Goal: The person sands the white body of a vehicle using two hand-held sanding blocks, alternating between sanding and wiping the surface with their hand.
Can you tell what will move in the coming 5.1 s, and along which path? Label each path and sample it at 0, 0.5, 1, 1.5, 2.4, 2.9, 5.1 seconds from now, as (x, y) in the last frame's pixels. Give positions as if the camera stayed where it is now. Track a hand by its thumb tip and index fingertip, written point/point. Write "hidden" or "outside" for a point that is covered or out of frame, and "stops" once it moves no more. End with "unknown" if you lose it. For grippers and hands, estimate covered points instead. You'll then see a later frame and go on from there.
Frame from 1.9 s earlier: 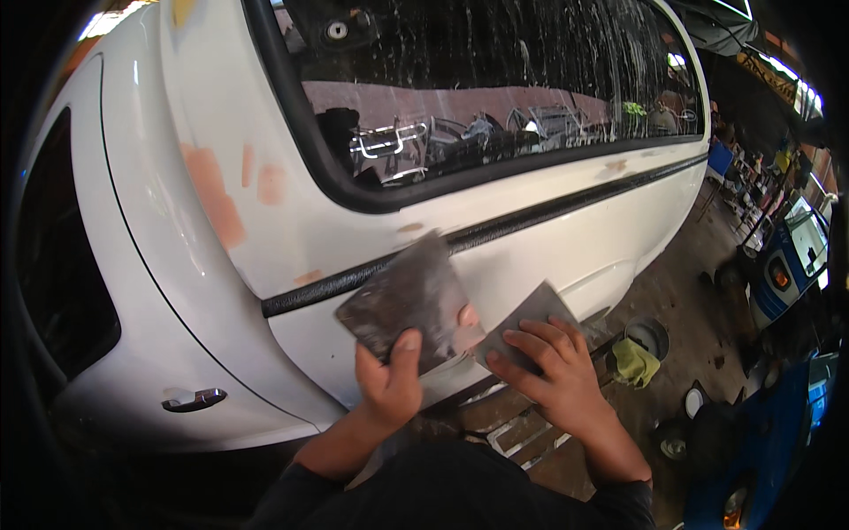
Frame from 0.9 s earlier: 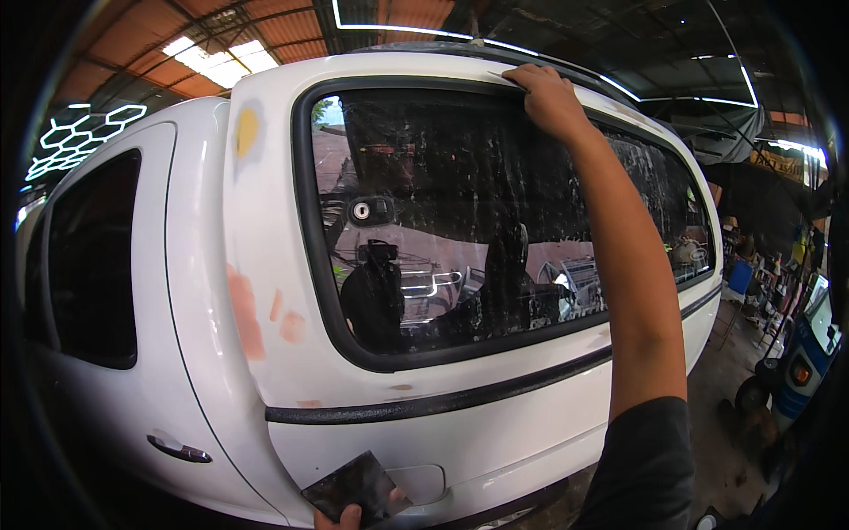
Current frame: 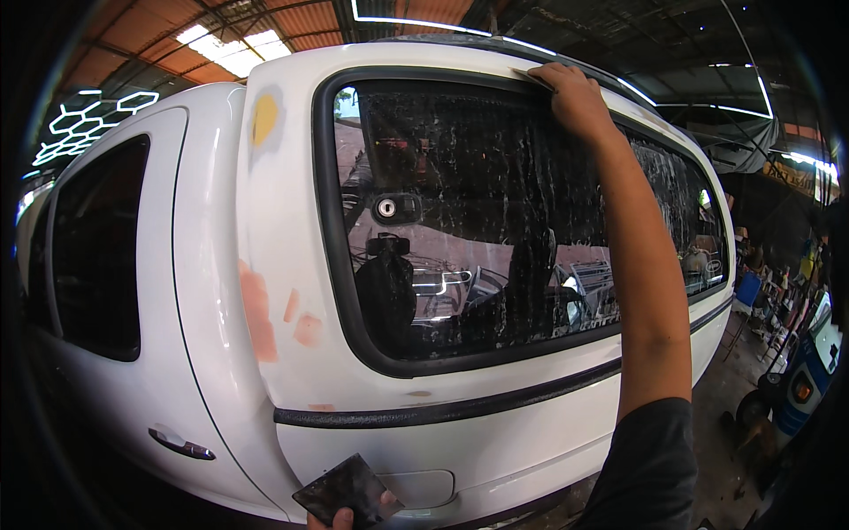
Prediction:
dark metal putty spreader plate: (348, 493) (347, 494) (368, 491) (497, 480) (555, 473) (523, 476) (551, 440)
light gray putty spreader plate with pink edge: (533, 79) (532, 83) (607, 108) (598, 494) (566, 511) (546, 521) (516, 514)
left hand: (345, 511)/(336, 488) (344, 512)/(335, 490) (363, 508)/(359, 487) (492, 490)/(497, 473) (543, 498)/(540, 478) (516, 483)/(520, 465) (315, 175)/(281, 118)
right hand: (558, 88)/(534, 71) (557, 91)/(533, 76) (627, 135)/(606, 96) (586, 505)/(598, 485) outside/(544, 521) outside (535, 527)/(554, 489)

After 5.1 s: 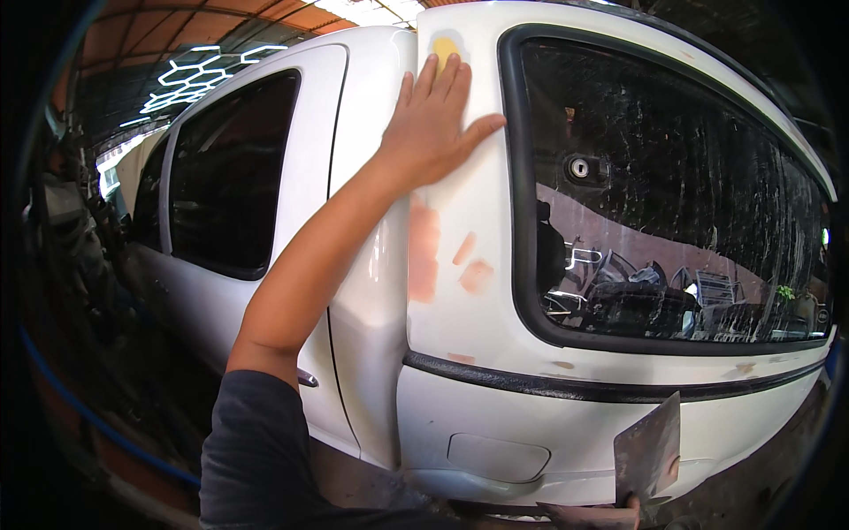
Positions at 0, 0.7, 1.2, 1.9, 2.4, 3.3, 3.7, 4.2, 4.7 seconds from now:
dark metal putty spreader plate: (647, 448) (642, 451) (645, 463) (516, 462) (384, 417) (344, 372) (392, 492) (320, 434) (306, 432)
light gray putty spreader plate with pink edge: (584, 514) (583, 520) outside (476, 529) (405, 524) (458, 448) (490, 454) (347, 378) (334, 373)
left hand: (498, 124)/(460, 64) (475, 79)/(474, 38) (421, 108)/(430, 68) (423, 472)/(464, 459) (356, 422)/(386, 411) (339, 392)/(333, 358) (375, 497)/(416, 470) (304, 441)/(319, 413) (290, 433)/(302, 410)
right hand: outside/(626, 499) outside/(624, 503) outside/(619, 515) outside/(510, 508) outside/(394, 503) (437, 480)/(424, 453) (538, 484)/(527, 436) (429, 372)/(478, 330) (397, 373)/(440, 336)

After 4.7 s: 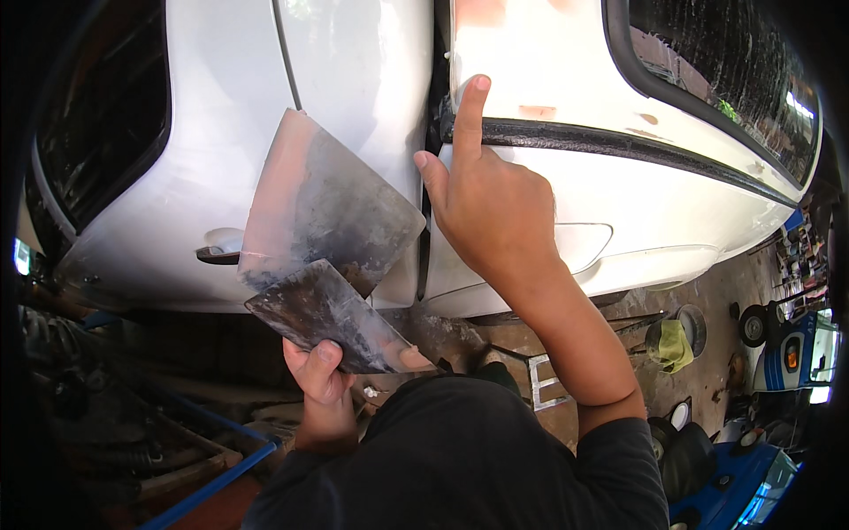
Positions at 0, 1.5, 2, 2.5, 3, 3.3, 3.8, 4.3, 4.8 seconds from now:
dark metal putty spreader plate: (334, 322) (340, 324) (338, 325) (342, 323) (350, 321) (473, 340) (561, 327) (613, 330) (655, 349)
light gray putty spreader plate with pink edge: (329, 209) (338, 208) (338, 210) (345, 207) (353, 215) (519, 265) (636, 348) (631, 376) (670, 378)
left hand: (317, 339)/(309, 293) (323, 342)/(309, 288) (321, 344)/(314, 295) (327, 341)/(319, 291) (331, 335)/(325, 285) (462, 356)/(475, 314) (559, 330)/(565, 317) (614, 334)/(610, 320) (656, 356)/(649, 342)
right hand: (430, 166)/(488, 91) (439, 185)/(462, 110) (489, 178)/(493, 111) (481, 177)/(477, 115) (478, 251)/(486, 192) (602, 337)/(548, 277) (635, 363)/(640, 343) (618, 395)/(634, 372) (653, 396)/(661, 373)

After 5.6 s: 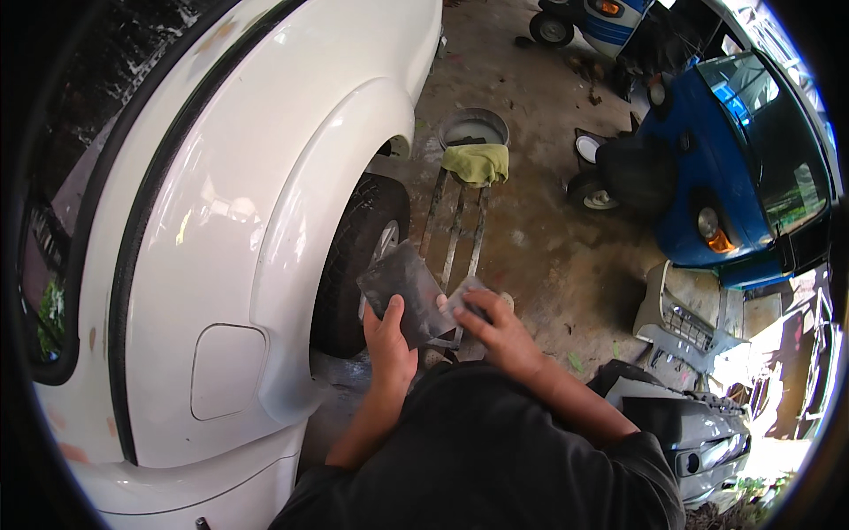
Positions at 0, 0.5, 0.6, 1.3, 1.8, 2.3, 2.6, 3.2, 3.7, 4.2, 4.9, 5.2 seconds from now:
dark metal putty spreader plate: (405, 294) (482, 208) (515, 194) (611, 134) (557, 87) (514, 77) (512, 59) (545, 51) (552, 51) (560, 47) (547, 41) (543, 47)
light gray putty spreader plate with pink edge: (470, 302) (547, 284) (565, 259) (623, 173) (585, 126) (547, 107) (545, 90) (568, 80) (571, 77) (576, 69) (568, 63) (566, 71)
left hand: (399, 296)/(391, 276) (474, 225)/(470, 209) (512, 211)/(506, 195) (272, 43)/(243, 21) (286, 19)/outside (257, 43)/(241, 15) (295, 10)/outside outside outside outside outside outside
right hand: (477, 338)/(456, 316) (562, 299)/(535, 268) (580, 276)/(554, 238) (638, 184)/(619, 160) (601, 136)/(577, 110) (565, 120)/(538, 95) (563, 103)/(536, 79) (582, 90)/(562, 69) (585, 89)/(566, 68) (588, 76)/(572, 61) (582, 72)/(561, 55) (581, 80)/(559, 60)

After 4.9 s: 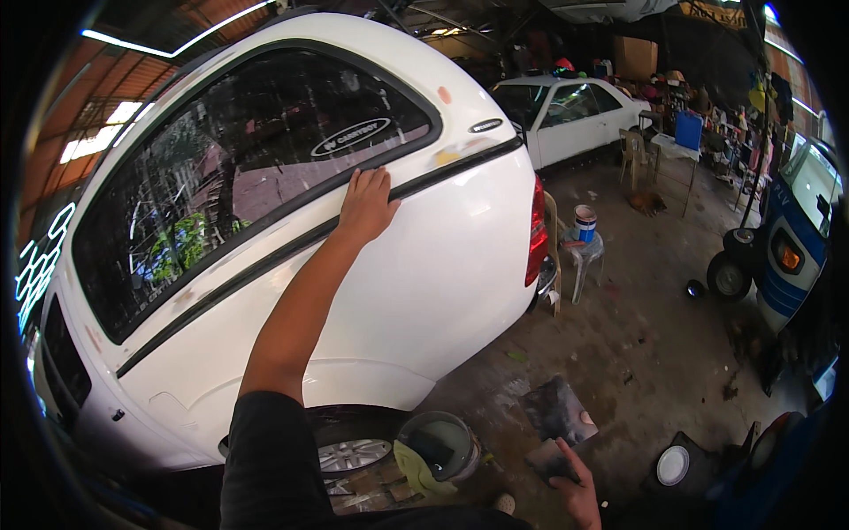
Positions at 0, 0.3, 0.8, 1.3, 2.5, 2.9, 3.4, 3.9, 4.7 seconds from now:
dark metal putty spreader plate: (558, 412) (521, 428) (445, 461) (406, 467) (660, 369) (667, 316) (652, 255) (639, 237) (665, 210)
light gray putty spreader plate with pink edge: (550, 461) (517, 477) (439, 511) (399, 523) (685, 411) (688, 324) (696, 267) (663, 251) (700, 243)
left hand: (396, 202)/(387, 174) (320, 240)/(307, 214) (383, 469)/(396, 453) (383, 472)/(407, 468) (658, 359)/(658, 356) (668, 304)/(665, 306) (649, 246)/(646, 250) (639, 232)/(634, 235) (663, 207)/(659, 205)
right hand: (555, 486)/(558, 443) (527, 500)/(526, 457) outside/(444, 495) outside/(396, 517) (689, 395)/(701, 384) (686, 319)/(697, 302) (697, 270)/(706, 269) (666, 266)/(662, 246) (704, 239)/(704, 243)

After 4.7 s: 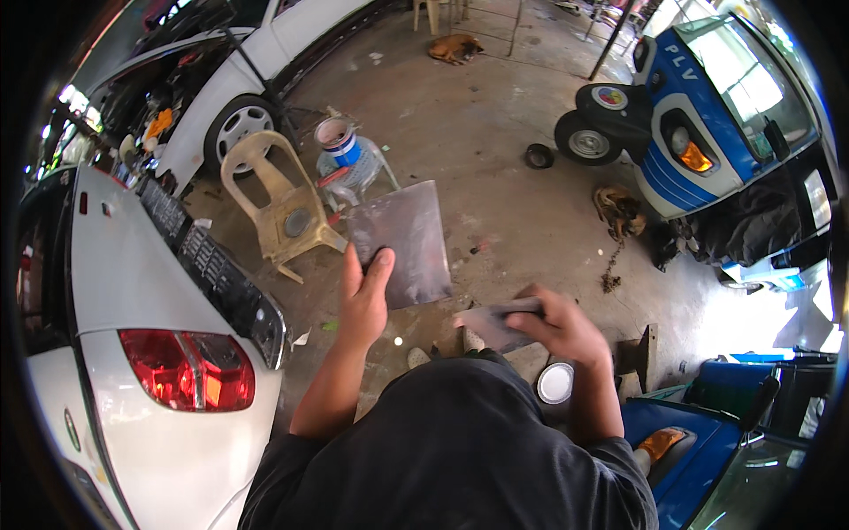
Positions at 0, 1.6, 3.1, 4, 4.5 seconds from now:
dark metal putty spreader plate: (399, 245) (387, 302) (436, 281) (498, 251) (407, 345)
light gray putty spreader plate with pink edge: (499, 325) (505, 302) (384, 286) (363, 286) (398, 279)
left hand: (385, 252)/(382, 229) (371, 306)/(369, 293) (380, 307)/(385, 279) (362, 302)/(360, 277) (412, 333)/(411, 308)
right hand: (510, 323)/(516, 307) (513, 296)/(518, 296) (429, 308)/(417, 287) (522, 265)/(501, 251) (423, 373)/(391, 342)

